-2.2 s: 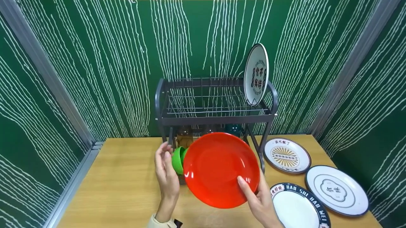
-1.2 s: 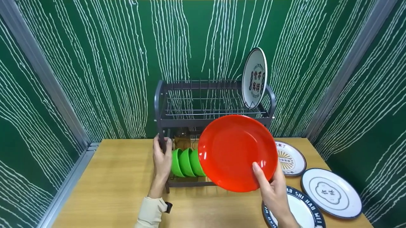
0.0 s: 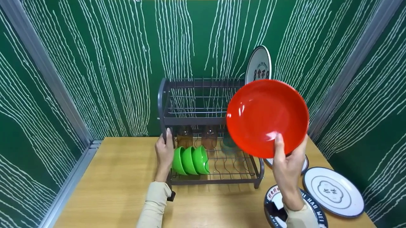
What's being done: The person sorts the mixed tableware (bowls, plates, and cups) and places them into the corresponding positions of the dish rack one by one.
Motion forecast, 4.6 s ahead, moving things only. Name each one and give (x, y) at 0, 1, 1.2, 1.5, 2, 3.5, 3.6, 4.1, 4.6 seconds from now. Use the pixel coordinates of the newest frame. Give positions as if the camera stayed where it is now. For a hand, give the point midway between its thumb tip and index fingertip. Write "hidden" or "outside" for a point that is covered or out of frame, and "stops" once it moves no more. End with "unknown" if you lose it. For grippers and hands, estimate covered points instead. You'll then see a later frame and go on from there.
red plate: (268, 118) (282, 84) (285, 80) (280, 80) (267, 78) (252, 75) stops
right hand: (295, 128) (303, 99) (305, 96) (298, 93) (284, 87) (268, 75) (268, 76) (263, 77) (262, 80)

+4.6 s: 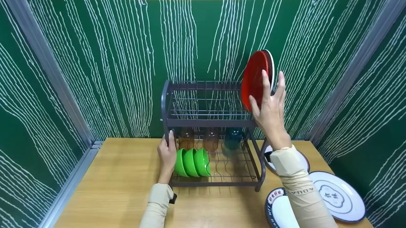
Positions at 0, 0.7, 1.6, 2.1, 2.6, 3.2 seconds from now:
left hand: (182, 136) (181, 136) (181, 138) (178, 140) (177, 145) (194, 154)
right hand: (265, 84) (277, 100) (297, 129) (307, 149) (312, 165) (318, 183)

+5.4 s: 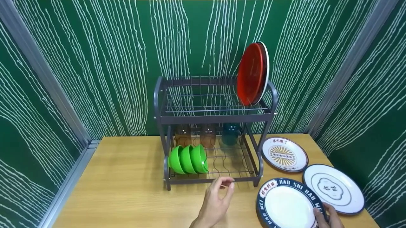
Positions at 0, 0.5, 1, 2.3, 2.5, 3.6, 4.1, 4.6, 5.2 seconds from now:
white plate with wide navy lettered rim: hidden (286, 203) (278, 201) (264, 193) (264, 190) (262, 154) (249, 126) (243, 99) (246, 79)
left hand: (242, 181) (249, 186) (256, 190) (274, 217) (276, 216) (267, 172) (256, 147) (249, 119) (254, 91)

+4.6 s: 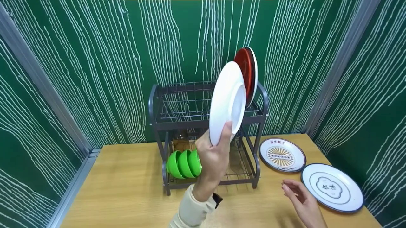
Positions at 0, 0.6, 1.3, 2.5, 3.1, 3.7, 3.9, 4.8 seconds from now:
white plate with wide navy lettered rim: (227, 103) (229, 84) (231, 75) (228, 77) (231, 75) (232, 76) (232, 76) (235, 76)
left hand: (237, 122) (241, 95) (247, 82) (248, 81) (251, 83) (250, 76) (249, 75) (255, 78)
right hand: (291, 180) (296, 182) (295, 182) (350, 189) (353, 194) (354, 197) (355, 199) (362, 203)

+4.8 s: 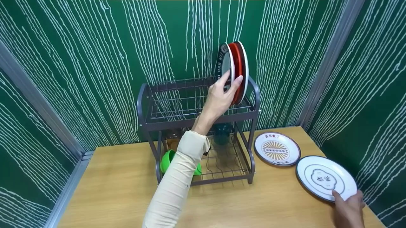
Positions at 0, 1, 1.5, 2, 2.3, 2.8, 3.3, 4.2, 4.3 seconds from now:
white plate with thin blue rim and cloud motif: (325, 179) (330, 182) (332, 184) (332, 183) (330, 181) (324, 176) (313, 174) (286, 176) (283, 176)
left hand: (246, 73) (234, 76) (231, 86) (231, 98) (234, 108) (243, 127) (254, 143) (274, 166) (279, 173)

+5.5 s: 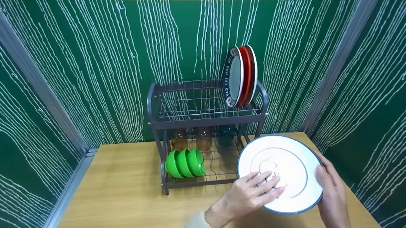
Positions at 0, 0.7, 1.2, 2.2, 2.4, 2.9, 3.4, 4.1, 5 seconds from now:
white plate with thin blue rim and cloud motif: (281, 174) (271, 157) (257, 138) (233, 98) (233, 93) (225, 77) (229, 70) (225, 71) (229, 73)
left hand: (287, 190) (277, 175) (266, 157) (247, 117) (246, 111) (242, 91) (247, 77) (244, 73) (250, 77)
right hand: (325, 156) (320, 158) (307, 164) (297, 168) (297, 169) (294, 170) (293, 170) (291, 171) (310, 165)

